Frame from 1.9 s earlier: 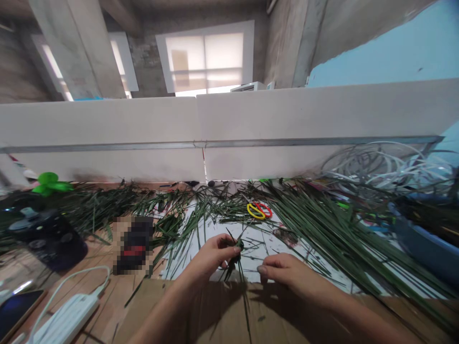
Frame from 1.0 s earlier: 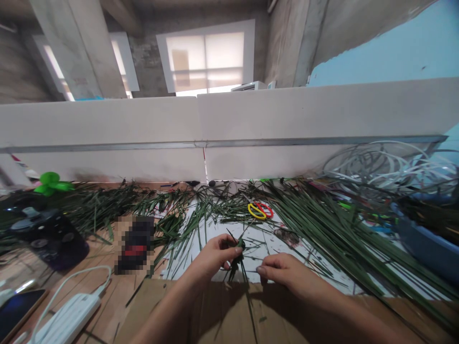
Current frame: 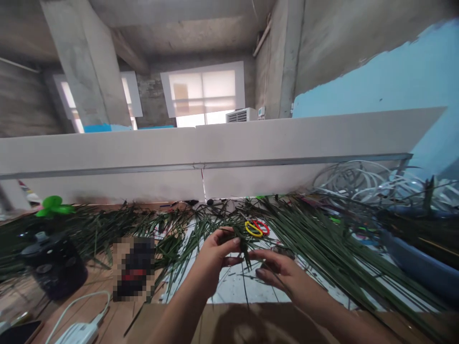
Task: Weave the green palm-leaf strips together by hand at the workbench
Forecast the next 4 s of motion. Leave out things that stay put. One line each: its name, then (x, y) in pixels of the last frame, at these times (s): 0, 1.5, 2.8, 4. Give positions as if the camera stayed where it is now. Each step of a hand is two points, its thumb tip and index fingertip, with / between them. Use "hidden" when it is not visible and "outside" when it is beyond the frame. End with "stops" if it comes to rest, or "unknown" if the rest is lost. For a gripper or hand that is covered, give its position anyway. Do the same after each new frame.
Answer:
woven green palm-leaf figure: (242, 247) outside outside outside
left hand: (242, 240)/(236, 234) outside/(233, 330) outside outside
right hand: (256, 268)/(246, 258) outside outside outside

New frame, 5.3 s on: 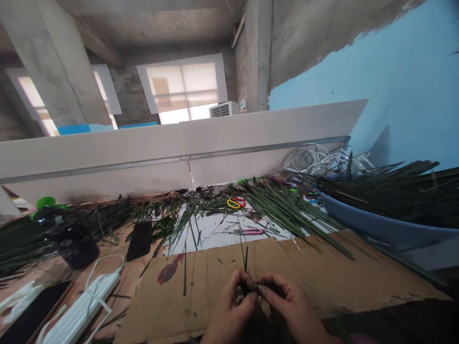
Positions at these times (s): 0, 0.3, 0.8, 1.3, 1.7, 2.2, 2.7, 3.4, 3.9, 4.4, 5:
left hand: (260, 294)/(252, 293) (254, 290)/(249, 287) (249, 287)/(250, 284) (253, 285)/(252, 289) (255, 289)/(253, 291) (255, 286)/(252, 287) (249, 285)/(251, 287) (252, 290)/(252, 291) (258, 284)/(253, 288) (257, 281)/(252, 285) (252, 285)/(255, 288)

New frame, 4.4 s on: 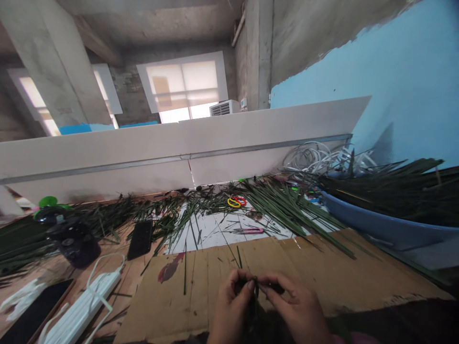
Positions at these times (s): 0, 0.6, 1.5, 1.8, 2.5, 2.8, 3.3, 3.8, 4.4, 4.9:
woven green palm-leaf figure: (255, 294) (255, 295) (256, 297) (256, 297) (257, 292) (256, 291) (252, 290) (248, 287) (244, 288) (243, 289)
left hand: (256, 281)/(252, 284) (252, 284)/(255, 287) (253, 279)/(253, 286) (256, 276)/(252, 285) (264, 288)/(253, 283) (261, 288)/(254, 282) (256, 295)/(260, 282) (251, 295)/(258, 283) (247, 298)/(250, 283) (246, 300)/(251, 278)
right hand: (262, 284)/(257, 285) (265, 285)/(258, 282) (262, 283)/(258, 283) (263, 285)/(258, 284) (262, 280)/(262, 281) (264, 279)/(262, 280) (266, 272)/(265, 274) (266, 270)/(264, 271) (261, 285)/(255, 289) (262, 286)/(264, 295)

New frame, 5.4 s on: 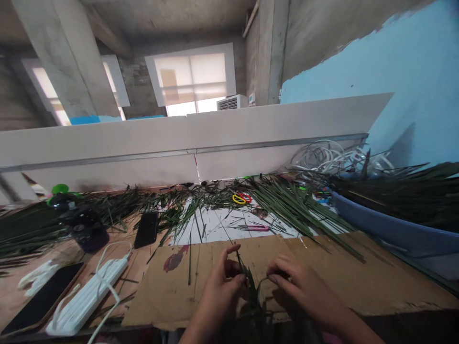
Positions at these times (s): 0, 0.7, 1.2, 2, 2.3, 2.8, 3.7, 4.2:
woven green palm-leaf figure: (250, 284) (252, 283) (251, 283) (257, 288) (259, 286) (258, 284) (257, 285) (262, 286)
left hand: (247, 277)/(239, 248) (247, 265)/(249, 265) (242, 265)/(243, 263) (255, 268)/(250, 270) (251, 269)/(248, 270) (249, 266)/(247, 268) (253, 271)/(255, 273) (255, 271)/(255, 273)
right hand: (271, 274)/(272, 282) (263, 255)/(249, 243) (259, 255)/(255, 257) (259, 274)/(254, 280) (261, 269)/(258, 276) (260, 267)/(257, 274) (260, 263)/(260, 272) (258, 263)/(258, 269)

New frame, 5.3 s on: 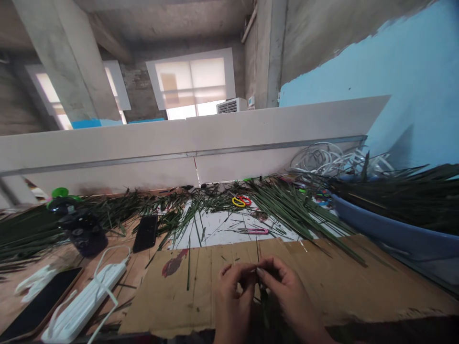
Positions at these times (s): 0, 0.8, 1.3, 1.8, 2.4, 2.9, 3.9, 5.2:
left hand: (252, 276)/(258, 271) (250, 274)/(250, 276) (250, 276)/(253, 277) (251, 275)/(254, 278) (256, 273)/(250, 277) (257, 274)/(252, 276) (259, 272)/(260, 273) (256, 266)/(257, 276)
right hand: (256, 268)/(258, 270) (258, 275)/(255, 277) (260, 274)/(256, 280) (263, 273)/(258, 277) (261, 273)/(256, 278) (262, 273)/(257, 277) (266, 271)/(259, 271) (264, 269)/(258, 273)

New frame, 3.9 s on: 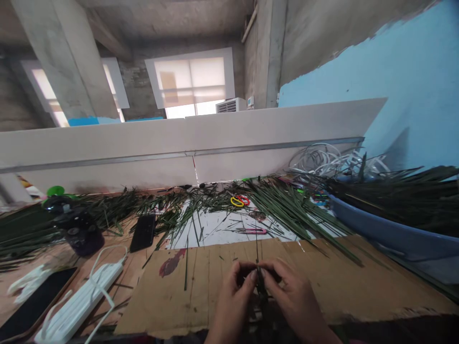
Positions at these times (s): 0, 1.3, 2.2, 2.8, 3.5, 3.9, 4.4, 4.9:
woven green palm-leaf figure: (260, 286) (254, 286) (252, 290) (247, 289) (248, 292) (248, 293) (248, 293) (250, 282)
left hand: (256, 272)/(258, 273) (254, 266)/(255, 275) (254, 274)/(253, 274) (251, 277)/(246, 270) (253, 280)/(250, 267) (253, 282)/(249, 265) (248, 281)/(246, 263) (237, 272)/(237, 261)
right hand: (264, 271)/(257, 271) (262, 269)/(255, 273) (260, 269)/(256, 273) (265, 263)/(264, 269) (257, 276)/(257, 280) (255, 283)/(250, 275) (253, 276)/(258, 287) (262, 260)/(266, 271)

